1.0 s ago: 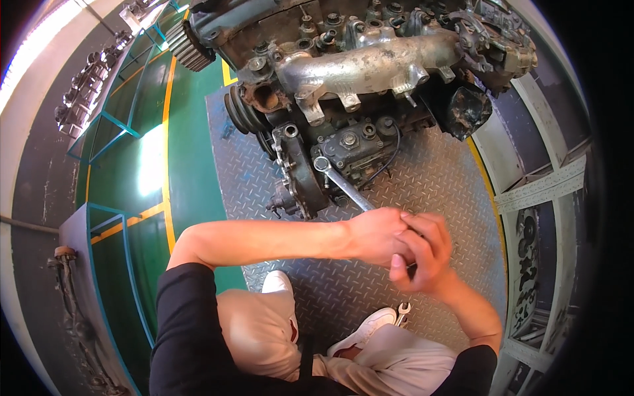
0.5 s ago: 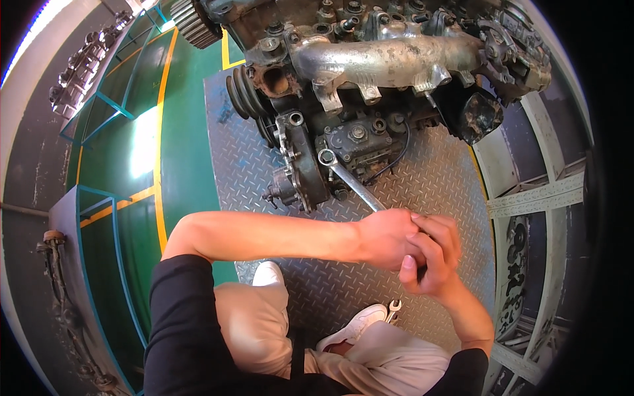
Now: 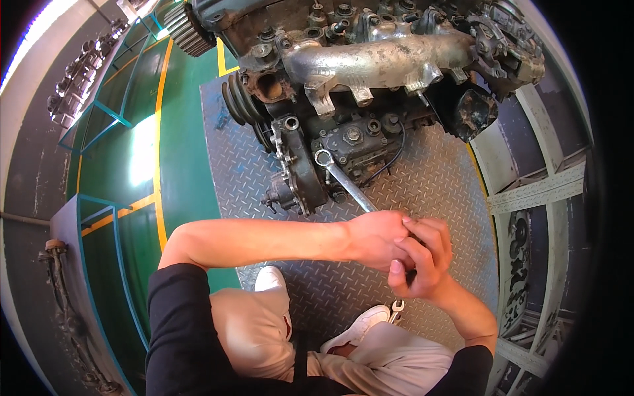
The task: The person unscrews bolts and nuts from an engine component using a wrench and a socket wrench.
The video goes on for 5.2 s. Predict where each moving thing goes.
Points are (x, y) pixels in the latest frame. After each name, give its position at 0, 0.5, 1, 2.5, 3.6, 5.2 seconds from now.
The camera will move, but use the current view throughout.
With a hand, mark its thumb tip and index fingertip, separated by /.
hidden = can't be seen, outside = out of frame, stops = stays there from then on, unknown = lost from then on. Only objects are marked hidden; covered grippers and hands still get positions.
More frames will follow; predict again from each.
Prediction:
long silver combination wrench: (364, 202) (368, 191) (369, 188) (334, 219) (337, 217) (364, 218)
left hand: (397, 266)/(399, 257) (415, 247)/(417, 241) (427, 240)/(423, 233) (351, 292)/(345, 286) (355, 276)/(365, 272) (380, 213)/(375, 216)
right hand: (397, 259)/(402, 238) (415, 237)/(421, 214) (425, 233)/(425, 208) (347, 304)/(334, 299) (351, 289)/(340, 285) (391, 261)/(407, 249)

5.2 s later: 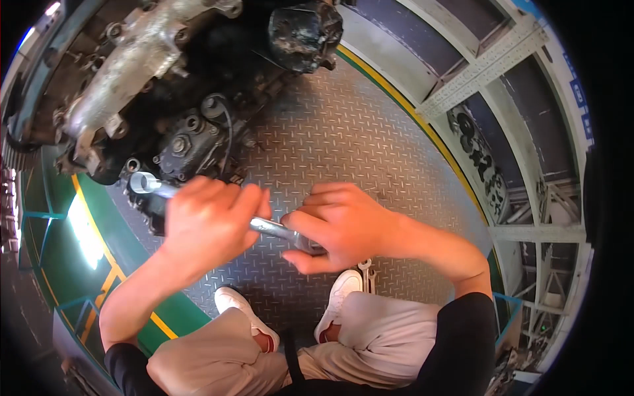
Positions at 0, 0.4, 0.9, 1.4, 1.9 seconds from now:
long silver combination wrench: (238, 218) (302, 253) (338, 241) (339, 219) (331, 225)
left hand: (256, 202)/(248, 210) (274, 267)/(283, 256) (228, 254)/(228, 248) (211, 270)/(211, 259) (207, 268)/(206, 262)
right hand: (296, 247)/(309, 226) (328, 252)/(330, 247) (363, 232)/(364, 230) (365, 205)/(362, 203) (358, 205)/(354, 205)

